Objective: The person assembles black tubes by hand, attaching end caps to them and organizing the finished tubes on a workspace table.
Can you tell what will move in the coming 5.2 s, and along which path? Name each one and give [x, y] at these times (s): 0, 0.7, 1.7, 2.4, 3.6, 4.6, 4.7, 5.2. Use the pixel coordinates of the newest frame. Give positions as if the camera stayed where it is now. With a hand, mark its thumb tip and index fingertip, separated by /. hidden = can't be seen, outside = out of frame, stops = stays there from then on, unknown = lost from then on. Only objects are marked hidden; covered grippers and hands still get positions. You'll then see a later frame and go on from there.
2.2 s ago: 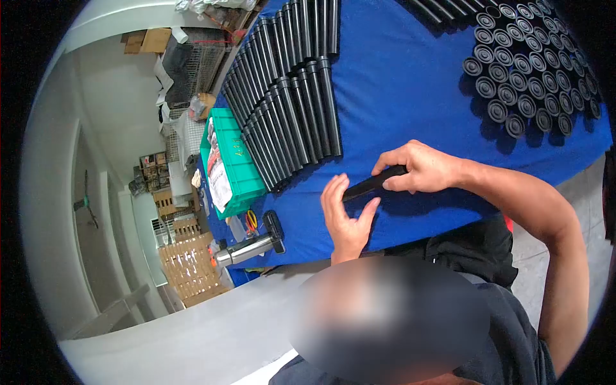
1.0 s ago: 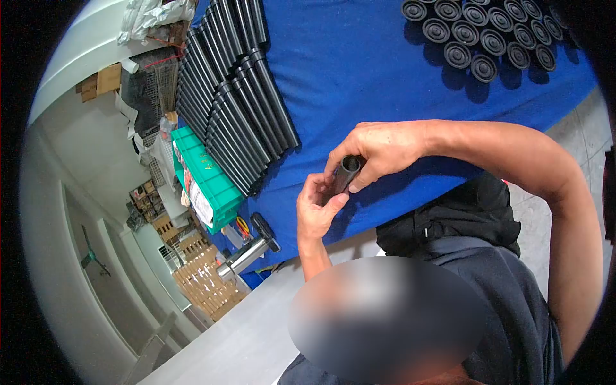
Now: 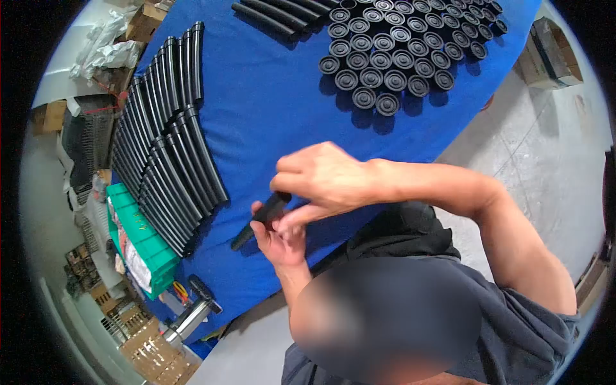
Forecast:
black tube: [260, 220] [256, 217] [232, 228] [230, 227] [230, 228] [246, 223] stops
black round end cap: [387, 103] [386, 105] [262, 179] [262, 186] [261, 184] [270, 194] stops
left hand: [252, 225]/[257, 203] [260, 219]/[255, 197] [238, 219]/[232, 205] [239, 217]/[233, 206] [239, 216]/[235, 204] [238, 234]/[233, 219] stops
right hand: [295, 216]/[289, 184] [388, 125]/[384, 99] [268, 188]/[256, 172] [266, 198]/[248, 184] [266, 196]/[250, 181] [275, 213]/[261, 196] stops

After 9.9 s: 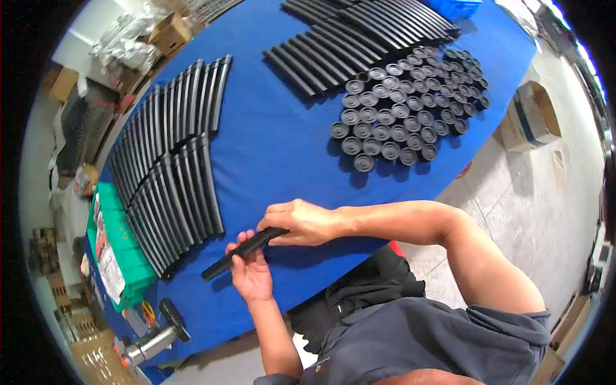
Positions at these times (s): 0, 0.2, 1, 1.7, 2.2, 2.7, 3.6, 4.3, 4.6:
black tube: [242, 251] [239, 252] [240, 252] [242, 250] [242, 248] [243, 248] [242, 249] [278, 260] [157, 235]
black round end cap: [275, 231] [273, 231] [278, 230] [280, 222] [277, 228] [279, 225] [280, 221] [278, 199] [139, 197]
left hand: [233, 259]/[231, 245] [235, 258]/[232, 244] [235, 257]/[233, 244] [235, 256]/[232, 244] [233, 256]/[233, 243] [232, 256]/[234, 242] [234, 256]/[235, 243] [270, 269]/[272, 247] [169, 251]/[158, 242]
right hand: [276, 244]/[266, 230] [277, 243]/[261, 231] [275, 244]/[264, 234] [275, 239]/[266, 228] [276, 240]/[263, 229] [275, 241]/[266, 227] [270, 237]/[264, 226] [272, 214]/[263, 201] [266, 211]/[254, 189]

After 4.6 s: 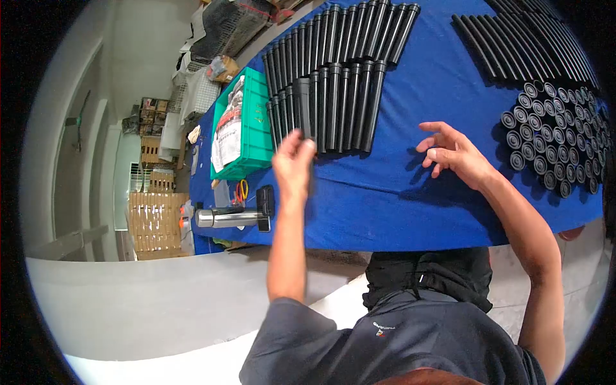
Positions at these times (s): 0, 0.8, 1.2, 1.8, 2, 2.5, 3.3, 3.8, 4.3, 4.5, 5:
black tube: [305, 125] [275, 131] [276, 126] hidden hidden hidden hidden hidden hidden hidden hidden
black round end cap: [302, 86] [270, 106] [272, 105] hidden hidden hidden hidden hidden hidden hidden hidden
bunch of four black tubes: hidden hidden hidden [519, 5] [519, 5] [519, 5] outside outside outside outside outside
left hand: [312, 143]/[302, 132] [281, 126]/[271, 123] [281, 123]/[266, 123] [429, 67]/[424, 49] [491, 63]/[489, 47] [508, 53]/[507, 45] [505, 0]/outside [506, 4]/outside [500, 5]/[507, 2] [499, 2]/outside [502, 4]/outside
right hand: [429, 151]/[422, 129] [429, 152]/[420, 140] [429, 156]/[419, 149] [425, 178]/[422, 179] [426, 180]/[425, 182] [428, 179]/[425, 181] [431, 168]/[432, 178] [427, 167]/[426, 176] [428, 165]/[431, 173] [427, 166]/[430, 174] [431, 163]/[434, 171]

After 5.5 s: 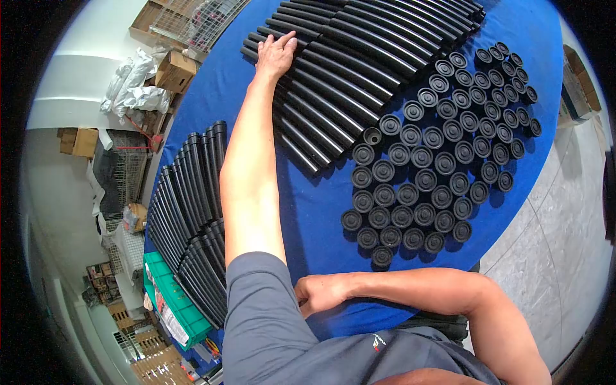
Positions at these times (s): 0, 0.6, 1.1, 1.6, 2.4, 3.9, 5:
bunch of four black tubes: [272, 46] [267, 50] [251, 68] [242, 87] [237, 92] [241, 123] [240, 145]
black tube: [293, 148] [293, 148] [293, 148] [293, 148] [293, 148] [301, 166] [311, 199]
left hand: [292, 39]/[288, 33] [299, 41]/[289, 35] [267, 65]/[267, 54] [252, 87]/[253, 72] [250, 99]/[256, 77] [263, 134]/[256, 103] [293, 187]/[299, 178]

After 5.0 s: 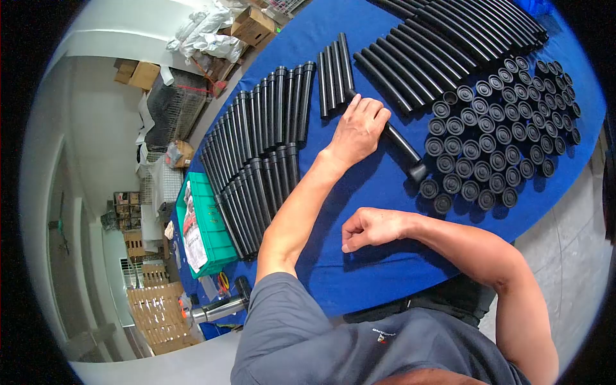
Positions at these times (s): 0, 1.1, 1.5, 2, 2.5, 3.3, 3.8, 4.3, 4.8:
bunch of four black tubes: [335, 76] [335, 76] [336, 69] [339, 81] [363, 181] [376, 181] [384, 207] [385, 208] [390, 203]
black tube: [392, 133] [412, 188] [417, 188] stops
left hand: [376, 122]/[384, 115] [414, 185]/[404, 197] [352, 78]/[331, 68] [358, 96]/[342, 77] [386, 213]/[374, 184] [381, 123]/[357, 96] [387, 145]/[387, 138] [370, 220]/[364, 204] [378, 202]/[368, 185]
right hand: [344, 251]/[351, 251] [390, 328]/[388, 321] [385, 323]/[384, 317] [384, 323]/[382, 316] [400, 337]/[402, 326] [396, 334]/[398, 324] stops

